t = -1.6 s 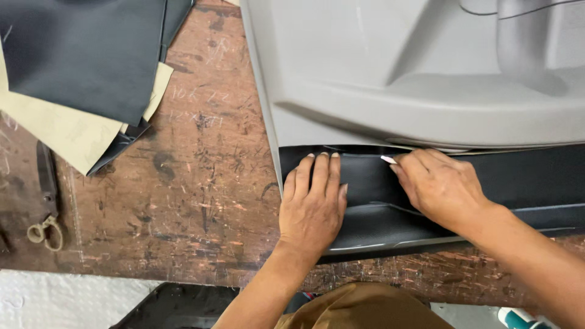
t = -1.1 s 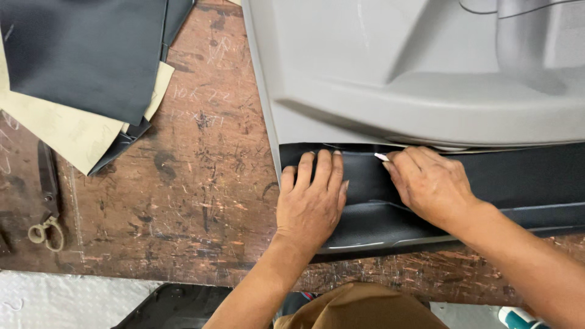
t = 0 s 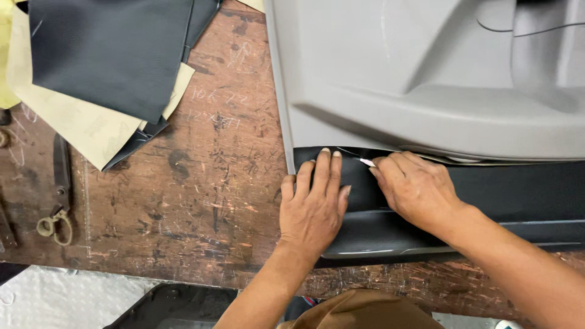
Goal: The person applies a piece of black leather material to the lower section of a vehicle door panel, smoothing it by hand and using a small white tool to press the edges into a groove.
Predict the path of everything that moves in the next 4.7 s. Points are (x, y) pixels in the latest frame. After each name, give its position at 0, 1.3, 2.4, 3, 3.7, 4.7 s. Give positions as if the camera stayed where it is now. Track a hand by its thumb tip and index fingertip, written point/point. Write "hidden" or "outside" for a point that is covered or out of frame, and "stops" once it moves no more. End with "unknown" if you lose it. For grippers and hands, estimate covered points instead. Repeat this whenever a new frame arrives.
small white chalk tool: (367, 163) (341, 163) (334, 169) (335, 185) (343, 209) (345, 177)
left hand: (347, 189)/(334, 154) (331, 194)/(280, 162) (313, 182)/(291, 154) (329, 167)/(295, 137) (334, 156)/(295, 106) (337, 149)/(301, 97)
right hand: (375, 172)/(382, 169) (348, 169)/(354, 166) (339, 177)/(348, 171) (340, 193)/(345, 185) (344, 220)/(349, 214) (344, 188)/(351, 189)

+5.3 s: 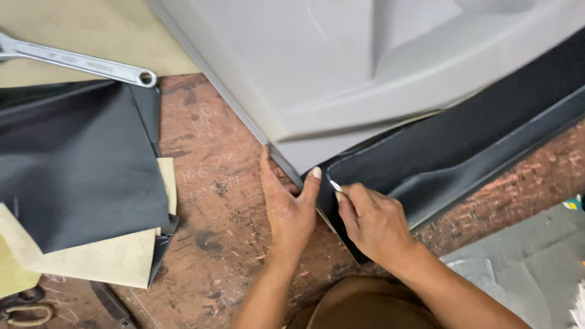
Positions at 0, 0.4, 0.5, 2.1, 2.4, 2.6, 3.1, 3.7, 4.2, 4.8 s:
small white chalk tool: (336, 186) (341, 195) (348, 205) outside outside outside outside outside outside outside
long black leather strip: (503, 128) (503, 128) (503, 128) (503, 128) (503, 128) (563, 77) (520, 92) outside outside outside
grey car door panel: (398, 59) (398, 59) (398, 59) (398, 59) (398, 59) outside outside outside stops
right hand: (340, 195)/(347, 194) (345, 204)/(356, 206) (355, 213)/(365, 214) outside outside outside outside outside outside outside

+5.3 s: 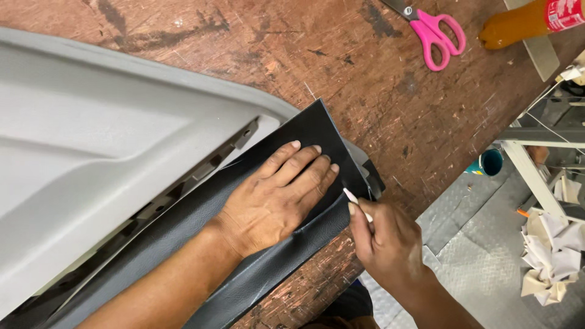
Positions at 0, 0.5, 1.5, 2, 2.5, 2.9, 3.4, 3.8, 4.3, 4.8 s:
small white chalk tool: (352, 197) (344, 183) (350, 189) (332, 171) (330, 168) (338, 176) (347, 195) (346, 192) (313, 160) (297, 157)
long black leather strip: (174, 242) (154, 257) stops
left hand: (310, 201)/(333, 164) (306, 203)/(327, 164) (299, 192)/(313, 154) (295, 191)/(308, 151) (291, 187)/(303, 150) (292, 190)/(303, 151) (290, 186)/(300, 151) (290, 185)/(299, 150) (290, 189)/(299, 152) (278, 191)/(271, 149)
right hand: (352, 206)/(361, 205) (347, 192)/(354, 192) (349, 198)/(360, 202) (332, 186)/(342, 181) (333, 180)/(340, 180) (339, 188)/(345, 187) (349, 211)/(357, 211) (348, 203)/(356, 205) (315, 173)/(330, 180) (302, 170)/(317, 176)

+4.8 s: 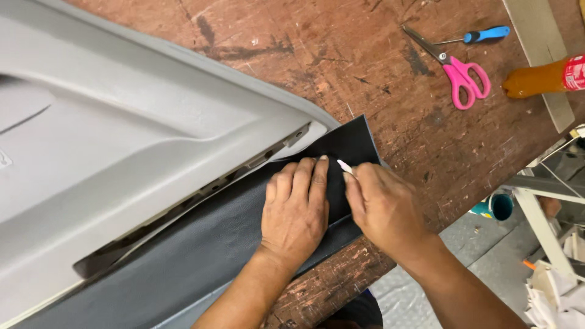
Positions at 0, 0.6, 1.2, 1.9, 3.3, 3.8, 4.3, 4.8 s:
small white chalk tool: (345, 166) (325, 159) (298, 169) (278, 179) (223, 198) (208, 207) (177, 222) (156, 236)
left hand: (322, 195)/(324, 157) (319, 191)/(311, 157) (294, 205)/(278, 172) (256, 224)/(241, 194) (175, 256)/(158, 232) (144, 273)/(124, 251) (125, 283)/(104, 261) (109, 293)/(85, 267)
right hand: (348, 178)/(360, 185) (334, 170)/(347, 173) (312, 174)/(325, 177) (292, 185)/(303, 186) (232, 205)/(240, 202) (217, 214)/(228, 208) (186, 229)/(196, 222) (165, 242)/(171, 236)

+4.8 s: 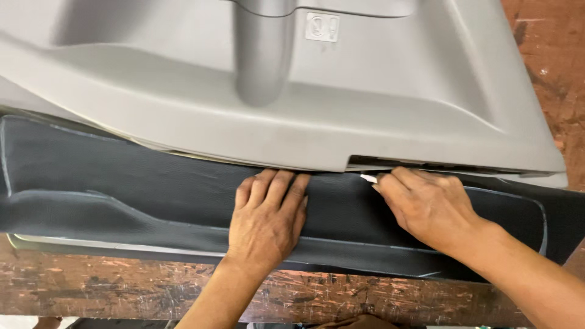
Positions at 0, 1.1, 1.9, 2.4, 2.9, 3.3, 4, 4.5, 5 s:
small white chalk tool: (369, 178) (312, 176) (305, 179) (262, 174) (216, 168) (221, 170) (166, 160) (152, 157) (143, 157)
left hand: (303, 200)/(304, 167) (272, 198)/(273, 169) (223, 194)/(221, 164) (218, 194)/(217, 164) (184, 189)/(177, 160) (158, 186)/(151, 155) (130, 184)/(123, 155) (102, 186)/(92, 155) (84, 185)/(67, 152)
right hand: (376, 189)/(386, 188) (331, 187)/(325, 181) (329, 199)/(320, 181) (285, 193)/(278, 180) (241, 188)/(233, 174) (242, 186)/(235, 175) (190, 182)/(185, 170) (176, 178)/(169, 168) (168, 178)/(160, 164)

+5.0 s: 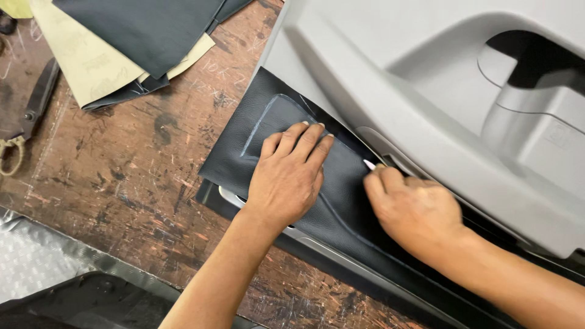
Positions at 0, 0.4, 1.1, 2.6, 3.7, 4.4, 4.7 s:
small white chalk tool: (369, 164) (360, 164) (342, 142) outside outside outside outside
left hand: (320, 165)/(328, 134) (311, 165)/(317, 134) (317, 166)/(325, 132) outside outside/(583, 321) stops
right hand: (386, 191)/(385, 177) (376, 184)/(372, 172) (360, 170)/(357, 160) outside outside outside outside

